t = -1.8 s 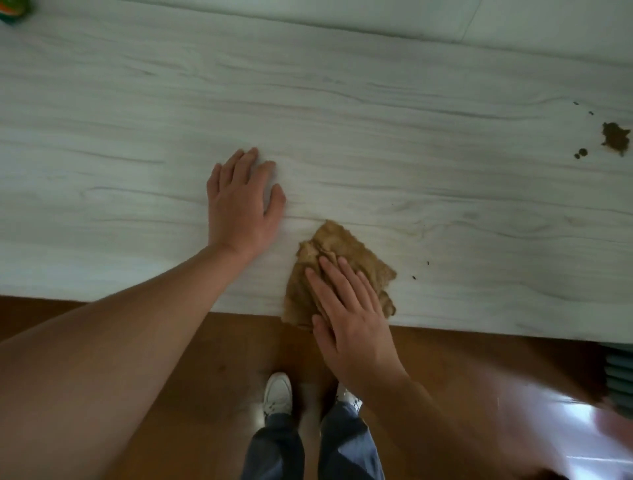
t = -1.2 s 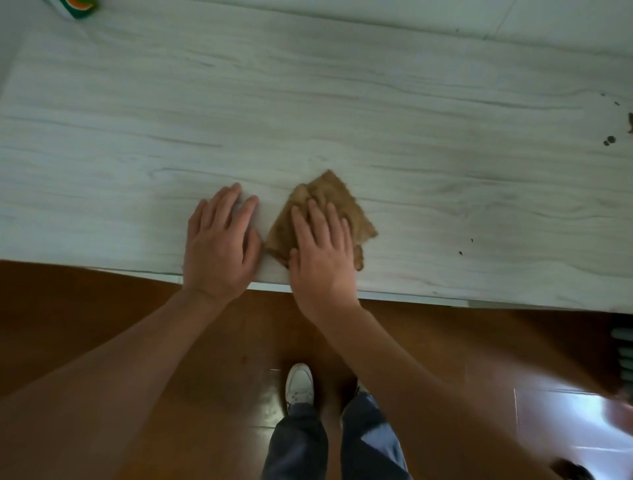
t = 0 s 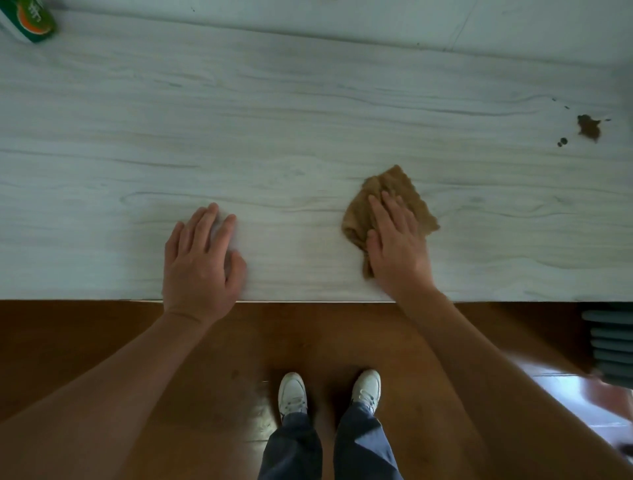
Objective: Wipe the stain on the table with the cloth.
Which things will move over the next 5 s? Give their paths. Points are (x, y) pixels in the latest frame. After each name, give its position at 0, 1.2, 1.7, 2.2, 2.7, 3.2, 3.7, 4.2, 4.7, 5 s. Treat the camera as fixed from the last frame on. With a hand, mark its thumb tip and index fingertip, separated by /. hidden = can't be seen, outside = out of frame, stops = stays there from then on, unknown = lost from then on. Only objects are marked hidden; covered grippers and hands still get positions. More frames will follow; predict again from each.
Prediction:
brown cloth: (388, 216) (514, 225) (476, 233) (441, 243) (456, 190) (438, 258) (464, 209) (414, 134) (376, 80) (341, 74)
left hand: (231, 247)/(225, 217) (379, 237)/(363, 215) (377, 236)/(363, 211) (378, 238)/(360, 212) (378, 236)/(359, 212) (382, 237)/(363, 214) (355, 163)/(340, 138) stops
right hand: (373, 230)/(376, 200) (496, 246)/(491, 212) (473, 260)/(456, 229) (433, 277)/(418, 238) (443, 209)/(439, 178) (431, 287)/(414, 255) (449, 229)/(439, 200) (399, 150)/(389, 124) (360, 96)/(354, 70) (326, 92)/(315, 65)

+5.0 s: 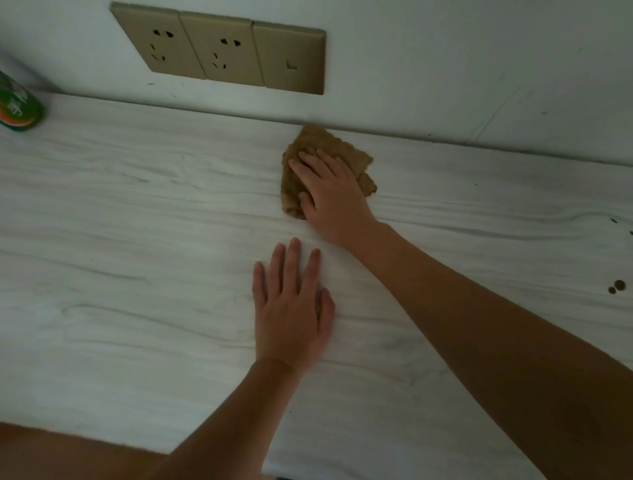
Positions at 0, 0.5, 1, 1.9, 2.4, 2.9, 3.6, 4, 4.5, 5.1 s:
brown cloth: (324, 172) (348, 156) (498, 183) (532, 199) (579, 191) (528, 267) (541, 274) outside (604, 275) outside
left hand: (320, 288)/(308, 250) (319, 289)/(308, 251) (323, 291)/(309, 252) (409, 277)/(390, 239) (411, 277)/(391, 238) (449, 278)/(425, 242) (499, 282)/(481, 246) stops
right hand: (304, 193)/(296, 160) (329, 166)/(329, 135) (477, 191)/(480, 161) (508, 222)/(500, 190) (560, 203)/(556, 174) (517, 295)/(497, 258) (535, 303)/(513, 265) outside (598, 302)/(575, 263) outside

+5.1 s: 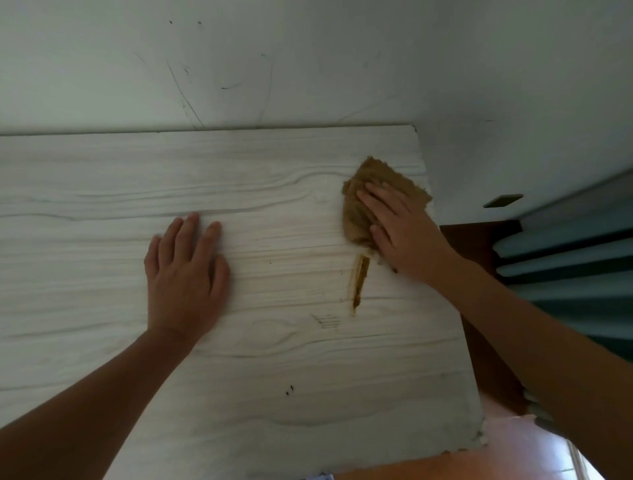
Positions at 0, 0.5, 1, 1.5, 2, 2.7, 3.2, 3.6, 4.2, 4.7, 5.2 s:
brown cloth: (384, 204) (391, 198) (395, 175) (397, 180) (404, 231) (388, 237) (395, 194) (398, 246) (416, 287) (416, 253) (393, 360)
left hand: (217, 256)/(209, 224) (219, 258)/(209, 224) (219, 258)/(209, 224) (220, 258)/(210, 224) (221, 259)/(209, 224) (220, 260)/(210, 225) (220, 260)/(210, 226) (221, 261)/(209, 226) (218, 262)/(211, 226) (218, 262)/(211, 227) (196, 300)/(203, 267)
right hand: (373, 225)/(365, 194) (375, 220)/(373, 187) (384, 198)/(383, 167) (387, 203)/(382, 173) (391, 251)/(390, 216) (375, 258)/(369, 222) (384, 214)/(378, 189) (383, 268)/(376, 236) (403, 309)/(400, 271) (408, 273)/(415, 237) (358, 373)/(375, 331)

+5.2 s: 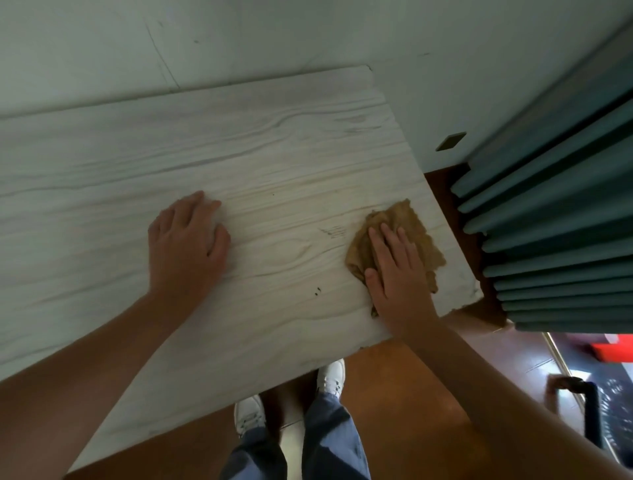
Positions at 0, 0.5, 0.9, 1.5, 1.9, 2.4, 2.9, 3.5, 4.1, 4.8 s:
brown cloth: (396, 247) (374, 191) (277, 274) (275, 220) (377, 201) (407, 212) (397, 236) (397, 262) (400, 265) (360, 272)
left hand: (218, 229)/(214, 206) (207, 272)/(200, 239) stops
right hand: (370, 265)/(375, 232) (346, 198)/(358, 169) (261, 307)/(245, 272) (256, 251)/(250, 216) (349, 211)/(358, 182) (388, 226)/(391, 196) (379, 257)/(377, 225) (377, 284)/(372, 249) (391, 268)/(396, 239) (360, 283)/(365, 265)

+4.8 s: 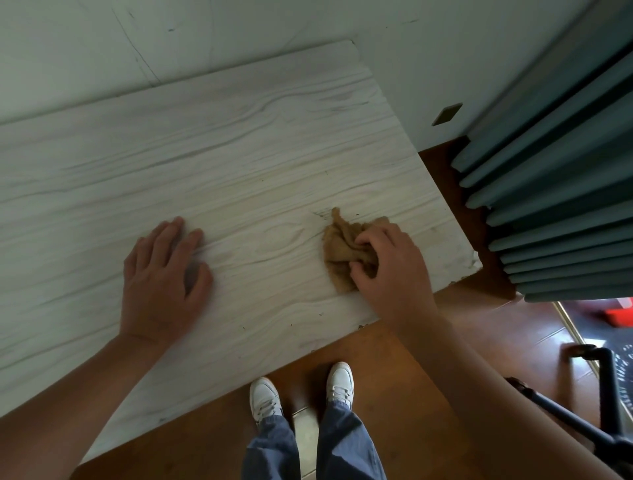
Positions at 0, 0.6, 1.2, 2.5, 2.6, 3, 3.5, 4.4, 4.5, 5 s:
brown cloth: (354, 251) (320, 236) (317, 223) (266, 174) (269, 179) (244, 175) (345, 134) (386, 132) (392, 157) (373, 119)
right hand: (355, 263)/(359, 244) (319, 258)/(324, 229) (298, 242)/(284, 216) (257, 203)/(243, 177) (267, 209)/(249, 185) (234, 205)/(221, 178) (330, 154)/(325, 124) (378, 150)/(372, 123) (383, 178)/(374, 149) (377, 142)/(359, 121)

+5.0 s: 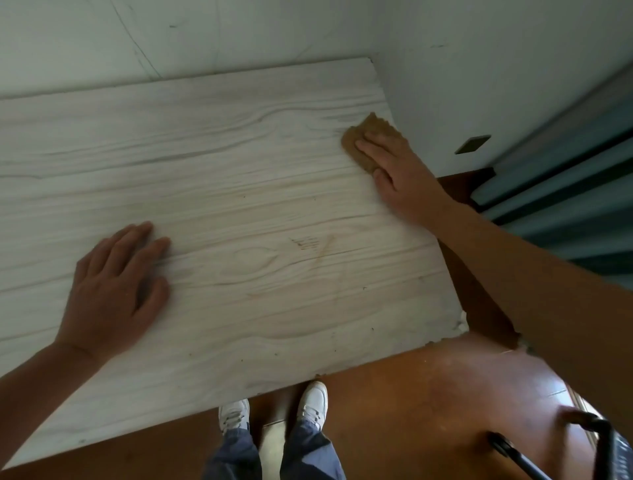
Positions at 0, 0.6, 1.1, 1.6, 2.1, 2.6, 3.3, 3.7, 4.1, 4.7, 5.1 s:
brown cloth: (376, 146) (413, 248) (375, 147) (390, 153) (428, 255) (419, 303) (327, 229) (300, 245) (412, 269) (352, 317) (278, 322)
left hand: (162, 277)/(161, 241) (161, 280)/(162, 241) (161, 276)/(160, 240) (161, 276)/(162, 241) (161, 276)/(166, 240) (151, 287)/(156, 254) (79, 345)/(77, 298) (78, 345)/(76, 298) (80, 344)/(84, 295) (80, 339)/(87, 295) (79, 346)/(82, 299)
right hand: (376, 171)/(361, 146) (413, 277)/(402, 245) (373, 172)/(363, 142) (401, 179)/(385, 152) (444, 289)/(425, 255) (398, 316)/(402, 278) (305, 244)/(306, 208) (299, 275)/(279, 243) (419, 301)/(403, 264) (331, 332)/(334, 288) (267, 354)/(254, 311)

